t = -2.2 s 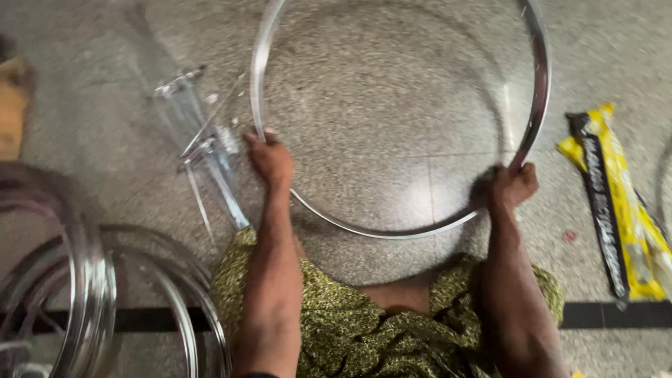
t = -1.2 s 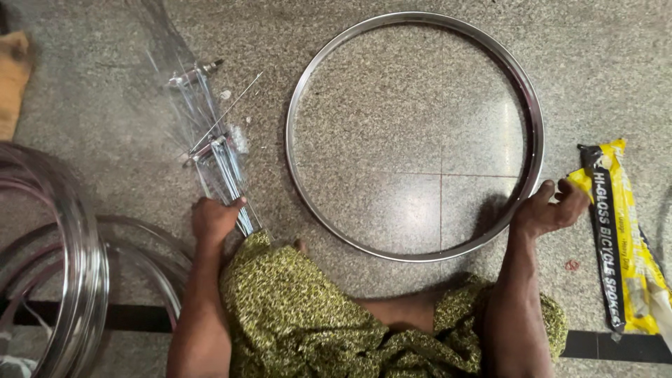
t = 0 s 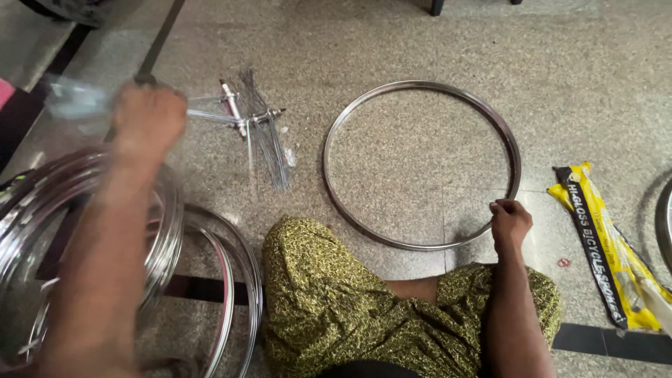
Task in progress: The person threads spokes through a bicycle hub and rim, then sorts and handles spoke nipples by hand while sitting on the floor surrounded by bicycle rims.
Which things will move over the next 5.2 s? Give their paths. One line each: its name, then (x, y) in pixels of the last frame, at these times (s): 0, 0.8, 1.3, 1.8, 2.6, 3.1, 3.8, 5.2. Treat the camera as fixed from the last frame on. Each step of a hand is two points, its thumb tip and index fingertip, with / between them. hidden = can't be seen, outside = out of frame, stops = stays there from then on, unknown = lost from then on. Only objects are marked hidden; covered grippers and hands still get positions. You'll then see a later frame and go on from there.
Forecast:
bicycle hub with spokes: (233, 108) (385, 159) (375, 134) (359, 120) (382, 121) (378, 142) (402, 160) (416, 180)
left hand: (173, 104)/(170, 109) (335, 48)/(314, 70) (319, 82)/(303, 73) (303, 93)/(296, 88) (322, 81)/(313, 68) (310, 81)/(274, 85) (303, 64)/(297, 40) (368, 191)/(368, 185)
right hand: (495, 204)/(498, 201) (426, 159)/(369, 153) (427, 206)/(432, 159) (487, 178)/(465, 180) (409, 213)/(402, 204) (354, 217)/(351, 210) (310, 230)/(323, 182) (371, 240)/(370, 216)

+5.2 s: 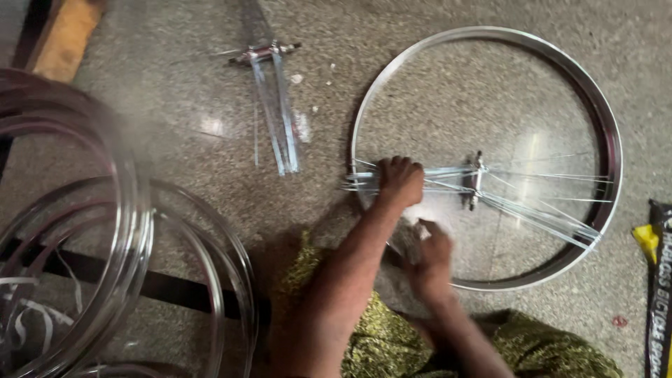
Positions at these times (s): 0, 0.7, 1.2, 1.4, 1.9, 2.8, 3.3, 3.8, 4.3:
bicycle hub with spokes: (476, 181) (474, 165) stops
small clear spoke nipple packet: (302, 128) (302, 128) (302, 128) (302, 128) (302, 128) hidden hidden hidden (580, 255)
left hand: (413, 186)/(413, 177) (490, 166)/(475, 146) (491, 159)/(475, 144) (492, 151)/(476, 139) (455, 123)/(455, 129) (472, 145)/(461, 147) (471, 182)/(456, 176) (454, 191)/(446, 175) (458, 199)/(458, 181)
right hand: (408, 256)/(414, 231) (302, 195)/(308, 175) (263, 200)/(258, 177) (302, 149)/(302, 144) (330, 60)/(349, 44) (303, 187)/(300, 185) (447, 259)/(443, 252) (546, 266)/(548, 260) (611, 253)/(620, 243)

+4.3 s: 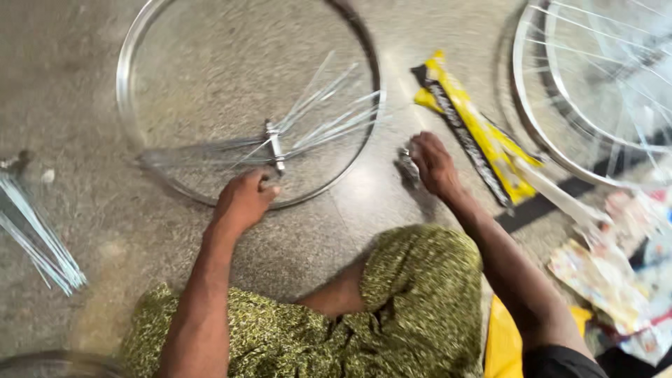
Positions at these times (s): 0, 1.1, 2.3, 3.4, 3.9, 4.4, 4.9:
small clear spoke nipple packet: (407, 165) (405, 160) (396, 167) (402, 167) (410, 174) (407, 185) (399, 182)
left hand: (279, 189)/(273, 172) (385, 175)/(383, 174) (391, 158)/(389, 155) (407, 168)/(410, 165) (408, 168)/(412, 166) (404, 175)/(404, 173) (389, 176)/(392, 176)
right hand: (419, 153)/(420, 142) (406, 175)/(415, 162) (405, 184)/(403, 182) (415, 175)/(413, 172) (415, 173)/(410, 178) (415, 184)/(411, 185) (398, 190)/(407, 177)

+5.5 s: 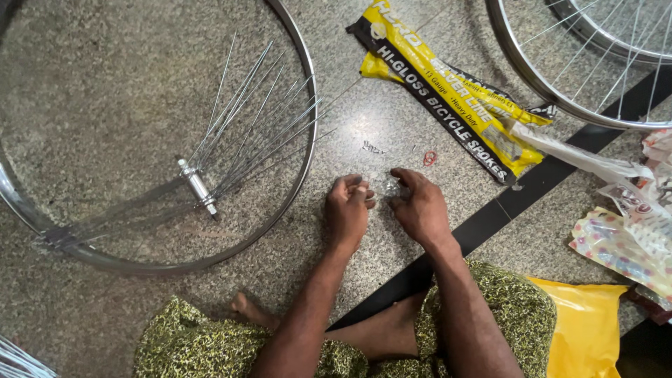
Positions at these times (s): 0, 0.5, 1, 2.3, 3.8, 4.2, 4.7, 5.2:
small clear spoke nipple packet: (386, 189) (383, 184) (383, 181) (375, 195) (376, 184) (391, 195) (412, 210) (410, 211)
left hand: (360, 185)/(361, 178) (370, 186)/(373, 179) (377, 184)/(379, 182) (386, 206)/(381, 202) (371, 177)/(374, 177) (401, 262)/(364, 228) (412, 283)/(295, 299) (395, 295)/(334, 283)
right hand: (390, 199)/(394, 172) (380, 190)/(383, 181) (382, 189)/(383, 178) (384, 191)/(382, 183) (382, 183)/(381, 191) (447, 182)/(424, 176) (380, 200)/(386, 199) (380, 198)/(385, 195)

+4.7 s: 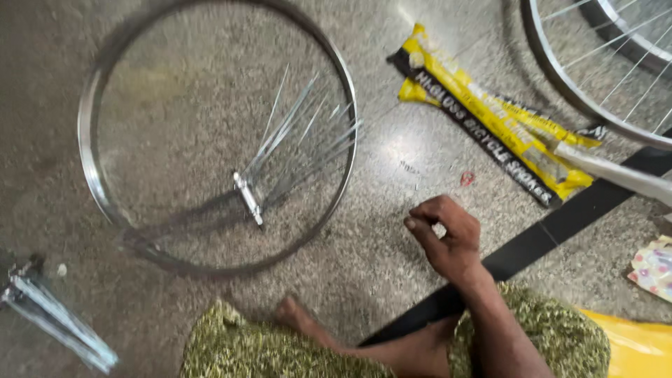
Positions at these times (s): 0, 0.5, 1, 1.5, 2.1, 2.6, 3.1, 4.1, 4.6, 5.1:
small clear spoke nipple packet: (438, 230) (438, 230) (420, 217) (403, 205) (383, 212) (406, 211) (405, 200) (435, 180) (444, 181) (455, 182)
left hand: (438, 304)/(323, 313) (422, 316)/(361, 301) (389, 275)/(391, 274) (400, 200)/(402, 198) (377, 200)/(385, 202) (403, 210)/(401, 207) (403, 217)/(402, 200) (397, 205)/(388, 197) (398, 213)/(387, 199) (397, 210)/(382, 197)
right hand: (406, 219)/(411, 219) (406, 217)/(411, 214) (443, 237)/(435, 242) (410, 211)/(410, 202) (391, 223)/(390, 217) (419, 196)/(415, 195) (406, 203)/(413, 190) (444, 198)/(435, 173) (455, 191)/(444, 168) (457, 199)/(459, 180)

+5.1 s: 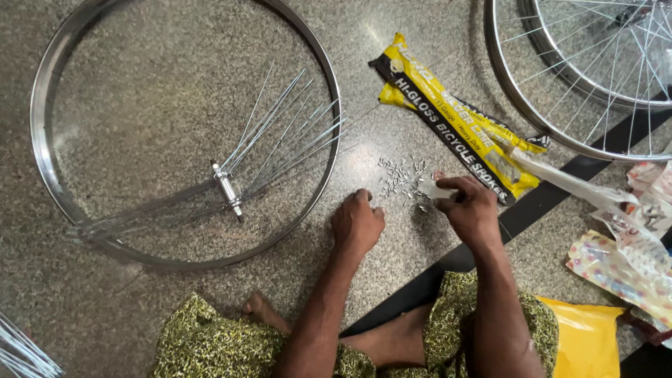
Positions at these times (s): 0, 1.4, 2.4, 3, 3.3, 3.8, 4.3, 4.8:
bare chrome bicycle rim: (186, 123) (186, 123) (223, 138) (231, 142) (230, 147) (211, 120) (195, 123) (196, 124)
bicycle hub with spokes: (228, 189) (228, 189) (228, 189) (253, 183) (259, 184) (264, 183) (254, 182) (202, 175)
small clear spoke nipple packet: (433, 189) hidden (573, 213) (573, 213) (573, 213) (573, 213) (573, 213) hidden
left hand: (381, 211)/(366, 198) outside (203, 275)/(197, 249) (174, 221)/(172, 204) (178, 225)/(179, 212) (185, 231)/(174, 213) (202, 233)/(172, 219) (167, 251)/(123, 233)
right hand: (438, 203)/(440, 186) (392, 273)/(389, 263) (290, 256)/(284, 254) (293, 274)/(282, 269) (296, 274)/(289, 268) (295, 233)/(288, 233) (300, 216)/(296, 207) (305, 213)/(301, 203)

